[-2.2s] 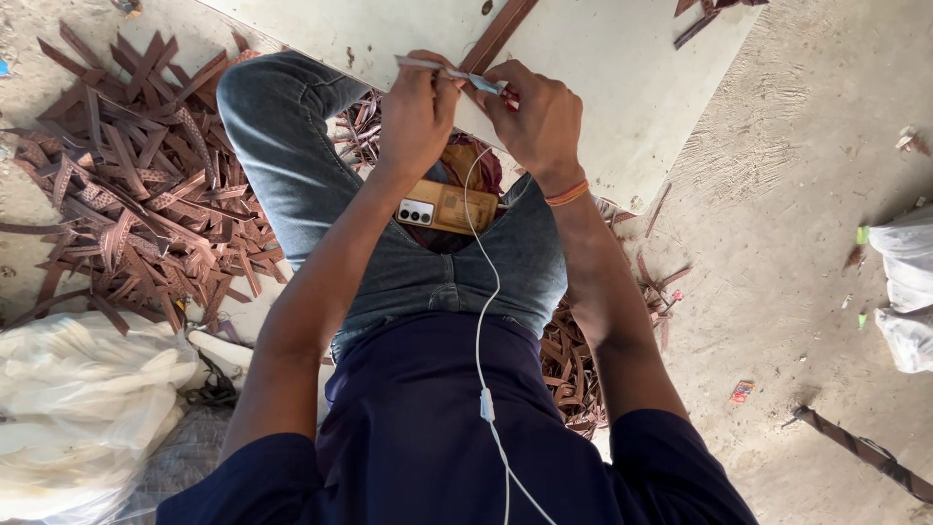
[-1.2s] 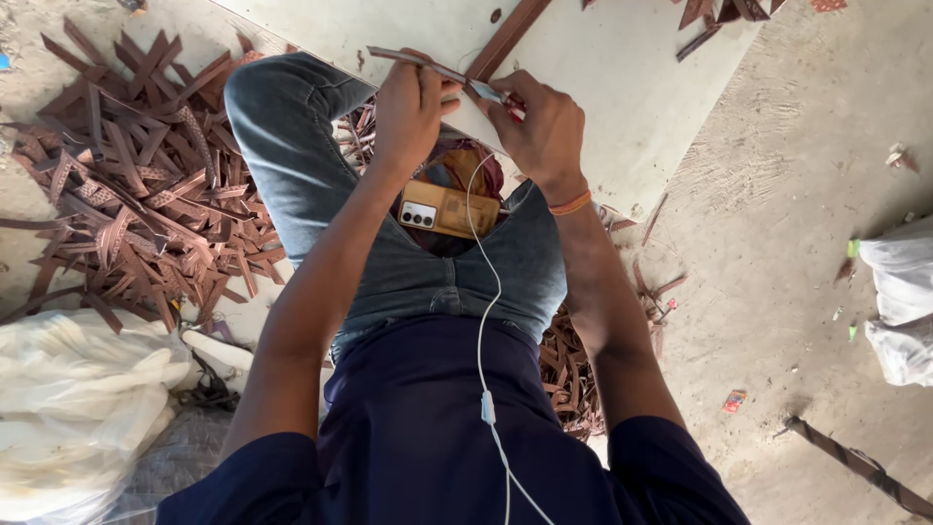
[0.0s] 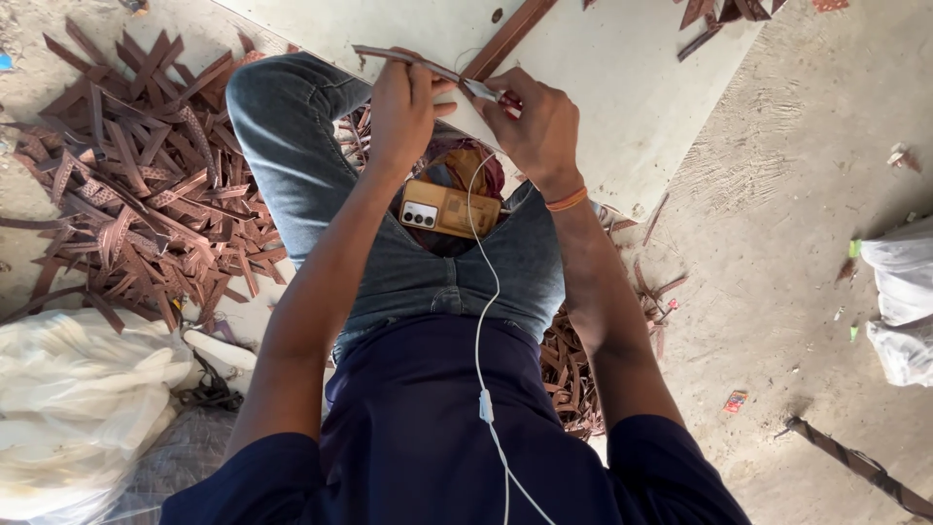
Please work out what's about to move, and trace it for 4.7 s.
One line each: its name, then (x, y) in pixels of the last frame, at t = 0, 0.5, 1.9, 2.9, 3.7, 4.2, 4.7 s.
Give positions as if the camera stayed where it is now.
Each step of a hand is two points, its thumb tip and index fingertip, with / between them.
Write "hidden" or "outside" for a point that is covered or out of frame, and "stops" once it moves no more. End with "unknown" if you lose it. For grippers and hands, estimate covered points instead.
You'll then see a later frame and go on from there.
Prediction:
red-handled thread snips: (499, 98) (501, 113) (579, 135) (557, 98) (556, 82) (533, 105) (521, 101)
brown V-shaped sandal strap: hidden hidden hidden (485, 44) (481, 59) (484, 61) (473, 72)
thin brown strip: (405, 57) (371, 81) hidden hidden hidden hidden hidden
thin brown strip: hidden hidden hidden (521, 67) (506, 81) (478, 92) (334, 61)
left hand: (421, 65)/(431, 69) (380, 80)/(396, 75) unknown
right hand: (478, 95)/(490, 84) (478, 105)/(498, 86) (557, 121)/(549, 123) (546, 98)/(561, 74) (538, 80)/(558, 71) (502, 100)/(505, 101) (496, 99)/(512, 83)

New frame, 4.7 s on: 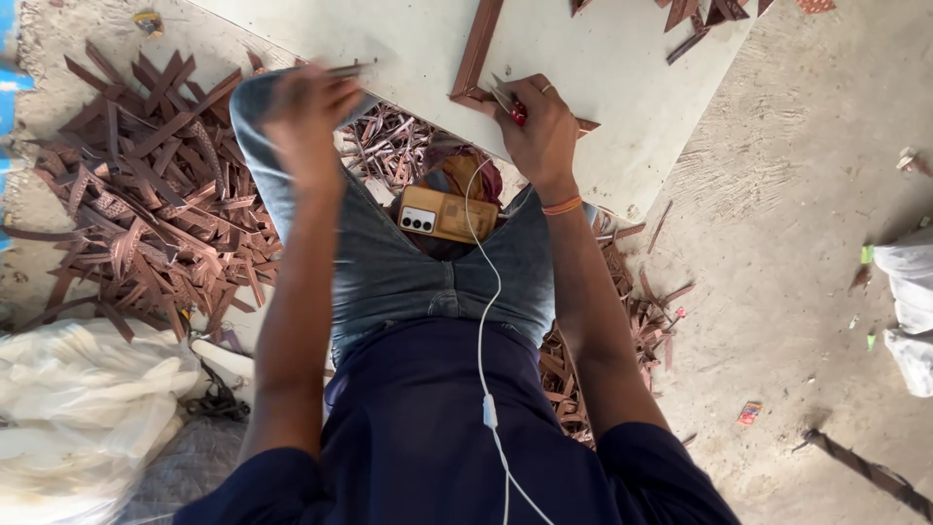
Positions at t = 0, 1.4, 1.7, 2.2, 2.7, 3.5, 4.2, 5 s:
red-handled thread snips: (513, 106) (588, 121) (575, 128) (544, 152) (524, 135) (527, 142) (503, 133) (509, 136)
brown V-shaped sandal strap: hidden hidden (458, 60) (484, 79) (497, 90) stops
thin brown strip: hidden hidden (421, 50) (512, 72) (498, 111) (487, 124) (474, 132) (464, 133)
right hand: (490, 105)/(505, 89) (566, 101)/(558, 104) (554, 105)/(550, 105) (527, 144)/(538, 126) (497, 112)/(508, 118) (499, 131)/(522, 104) (501, 135)/(506, 124) (504, 134)/(510, 121)

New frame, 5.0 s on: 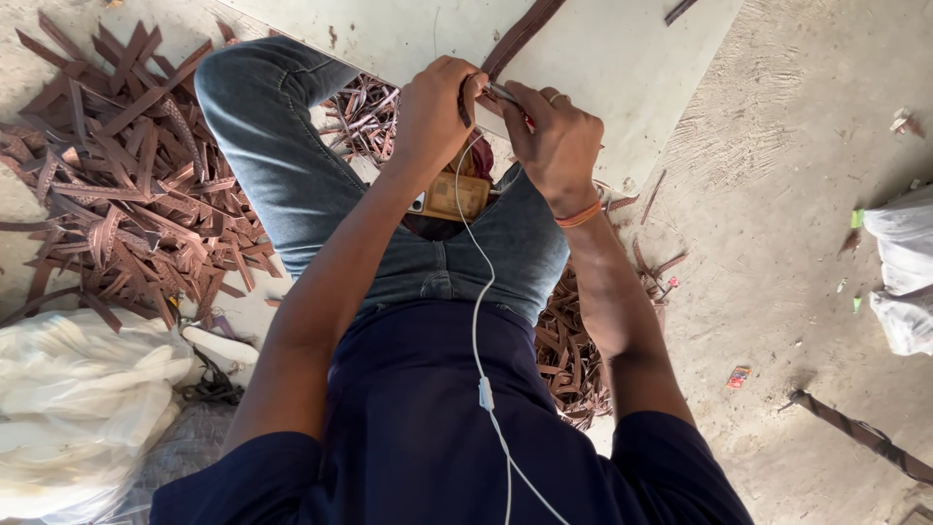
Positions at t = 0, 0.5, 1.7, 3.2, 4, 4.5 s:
thin brown strip: (464, 99) (463, 102) (462, 101) (441, 100) (429, 91) (430, 86)
left hand: (482, 75)/(478, 82) (472, 79)/(474, 78) (469, 79)/(471, 83) (453, 83)/(462, 78) (436, 71)/(443, 84) (443, 66)/(440, 77)
right hand: (506, 99)/(512, 84) (512, 101)/(516, 85) (504, 98)/(513, 95) (500, 86)/(509, 89) (492, 86)/(501, 85) (487, 94)/(497, 90)

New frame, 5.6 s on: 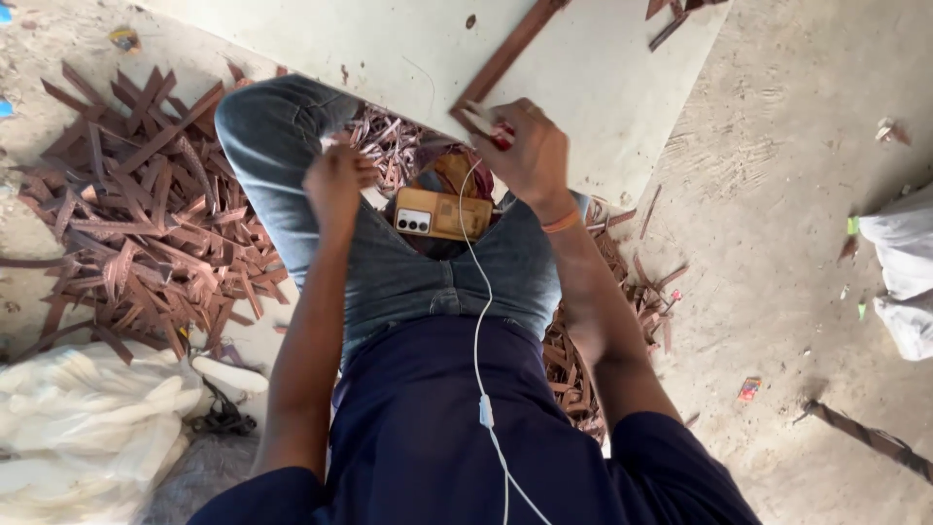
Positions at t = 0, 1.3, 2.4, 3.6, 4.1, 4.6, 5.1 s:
red-handled thread snips: (491, 131) (551, 144) (493, 115) (482, 115) (473, 104) stops
brown V-shaped sandal strap: hidden hidden (449, 21) (468, 59) (463, 53) stops
thin brown strip: hidden hidden hidden (423, 95) (415, 87) (417, 86) (422, 75)
right hand: (475, 140)/(493, 118) (536, 117)/(528, 113) (483, 125)/(504, 80) (474, 122)/(485, 89) (468, 119)/(480, 83) stops

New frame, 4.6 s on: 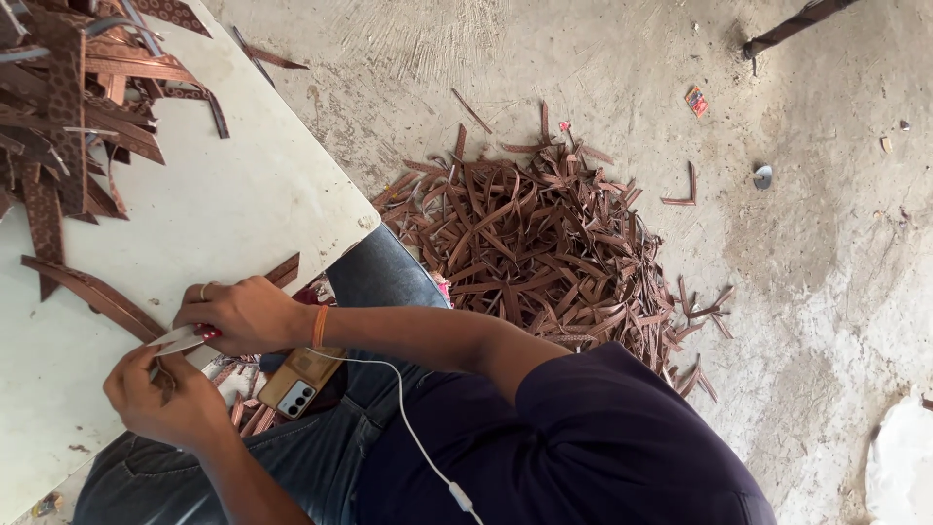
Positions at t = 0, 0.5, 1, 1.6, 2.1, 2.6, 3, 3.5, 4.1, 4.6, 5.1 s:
red-handled thread snips: (197, 335) (192, 336) (199, 336) (201, 333) (204, 322) (229, 307) (200, 337) (202, 331) (197, 332) stops
brown V-shaped sandal strap: (144, 327) (140, 328) (144, 330) (146, 325) (145, 313) (165, 311) (155, 343) (158, 338) (154, 343) (157, 343) (148, 344)
thin brown strip: (160, 378) (152, 370) (157, 370) (159, 365) (174, 349) (189, 333) (185, 355) (179, 351) (172, 360) (175, 359) (175, 372)
left hand: (163, 364)/(161, 350) (161, 360)/(154, 350) (164, 363)/(156, 353) (166, 362)/(159, 350) (172, 346)/(163, 338) (184, 327)/(179, 326) (183, 354)/(173, 351) (182, 348)/(177, 348) (174, 351)/(165, 353) (179, 350)/(170, 353) (170, 357)/(168, 360)
right hand: (209, 339)/(178, 321) (205, 341)/(175, 322) (208, 341)/(179, 323) (212, 339)/(180, 319) (207, 334)/(182, 305) (220, 316)/(206, 301) (194, 344)/(186, 331) (192, 340)/(189, 333) (188, 340)/(178, 332) (192, 339)/(182, 332) (181, 340)/(176, 333)

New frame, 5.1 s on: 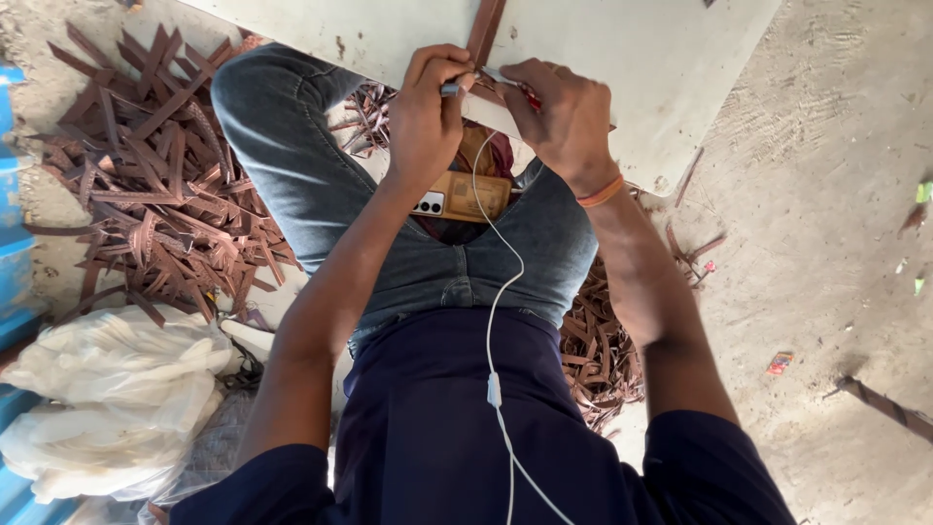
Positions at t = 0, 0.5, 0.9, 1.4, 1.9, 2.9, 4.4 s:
thin brown strip: (450, 89) (467, 84) (451, 78) (444, 81) (448, 82) (310, 110) hidden
left hand: (466, 76)/(463, 76) (465, 71)/(465, 70) (456, 70)/(458, 61) (444, 80)/(449, 73) (443, 74)/(443, 70) (347, 108)/(358, 110) (499, 255)/(495, 256)
right hand: (501, 83)/(507, 74) (502, 89)/(507, 80) (499, 87)/(508, 75) (495, 79)/(501, 71) (483, 88)/(493, 81) (487, 106)/(516, 69) (466, 74)/(467, 68)

